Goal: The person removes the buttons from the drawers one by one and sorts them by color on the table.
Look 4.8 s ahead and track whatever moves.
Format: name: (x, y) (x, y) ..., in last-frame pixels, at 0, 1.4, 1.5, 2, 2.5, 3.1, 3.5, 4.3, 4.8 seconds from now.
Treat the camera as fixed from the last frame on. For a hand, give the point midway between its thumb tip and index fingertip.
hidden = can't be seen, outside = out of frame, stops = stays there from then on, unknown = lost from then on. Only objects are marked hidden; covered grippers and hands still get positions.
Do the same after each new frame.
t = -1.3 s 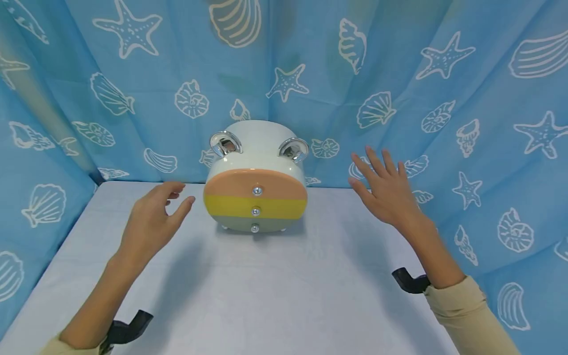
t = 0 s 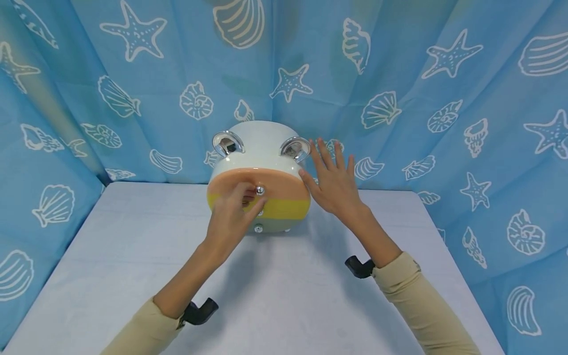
orange drawer: (260, 183) (258, 203) (257, 206) (257, 221) (258, 227) stops
green button: hidden (241, 181) (240, 183) (239, 194) stops
pink button: hidden (281, 182) (281, 184) (282, 196) stops
left hand: (267, 196) (265, 217) (264, 220) (263, 238) (263, 245) (263, 244) (253, 242) (233, 194) (245, 194)

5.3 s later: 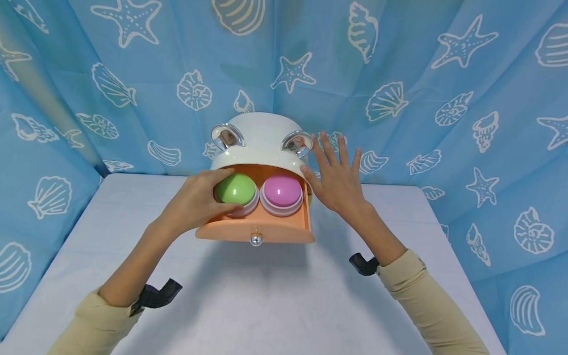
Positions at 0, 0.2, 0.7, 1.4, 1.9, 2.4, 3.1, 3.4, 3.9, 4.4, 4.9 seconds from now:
green button: (237, 193) (236, 193) (232, 188) (170, 187) (135, 207) (116, 214) (119, 218) stops
left hand: (246, 190) (245, 188) (240, 184) (179, 182) (148, 201) (124, 207) (130, 199) (161, 185) (229, 189) (269, 189) (281, 188)

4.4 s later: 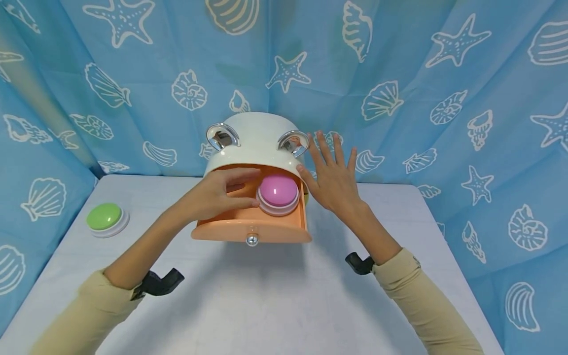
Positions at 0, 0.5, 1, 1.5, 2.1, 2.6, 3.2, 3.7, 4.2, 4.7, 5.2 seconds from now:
pink button: (278, 193) (279, 193) (279, 194) (274, 194) (259, 187) (206, 176) (159, 196) (151, 211) (147, 217) stops
left hand: (265, 189) (277, 188) (282, 190) (278, 190) (261, 184) (209, 174) (164, 195) (158, 206) (153, 212) (149, 215) (149, 215)

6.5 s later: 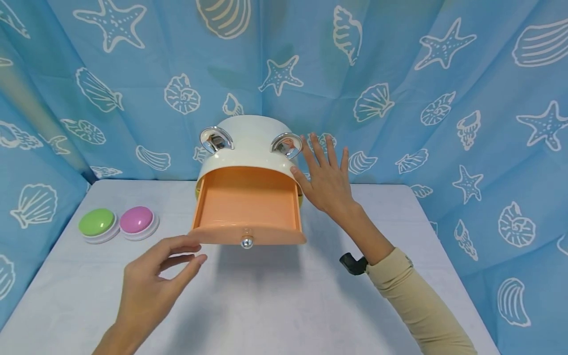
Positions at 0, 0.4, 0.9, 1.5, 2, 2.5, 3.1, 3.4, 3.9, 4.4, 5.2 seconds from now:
orange drawer: (248, 224) (248, 224) (248, 223) (247, 218) (248, 193) (250, 182) stops
yellow drawer: hidden hidden hidden hidden (256, 207) (256, 207) (256, 207) (252, 203) (251, 204) (251, 206) (249, 227)
left hand: (210, 247) (245, 253) (254, 246) (254, 235) (255, 206) (256, 190) (255, 211) (256, 210) (257, 211) (256, 213) (255, 243)

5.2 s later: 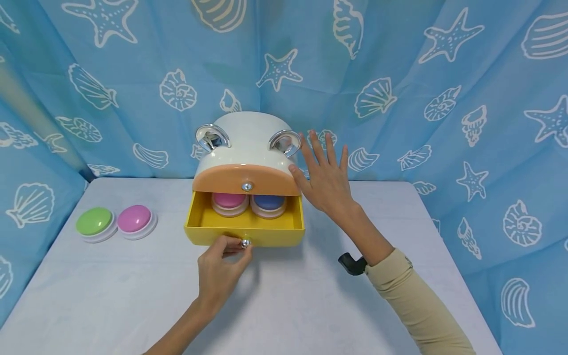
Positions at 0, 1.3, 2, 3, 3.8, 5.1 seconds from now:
yellow drawer: (245, 228) (243, 246) stops
pink button: (230, 202) (227, 215) (227, 218) stops
left hand: (253, 243) (250, 268) (248, 271) (228, 226) (245, 210) (240, 219)

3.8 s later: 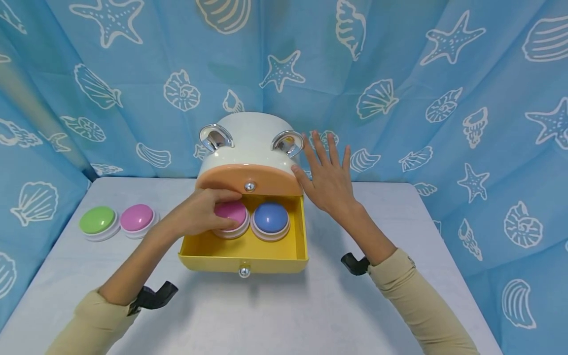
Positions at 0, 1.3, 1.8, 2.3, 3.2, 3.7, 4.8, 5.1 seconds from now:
pink button: (231, 217) (231, 221) (201, 207) (162, 202) (170, 210) (170, 214) (141, 247) (131, 251)
left hand: (248, 209) (243, 218) (210, 203) (174, 199) (182, 208) (183, 212) (157, 241) (145, 245)

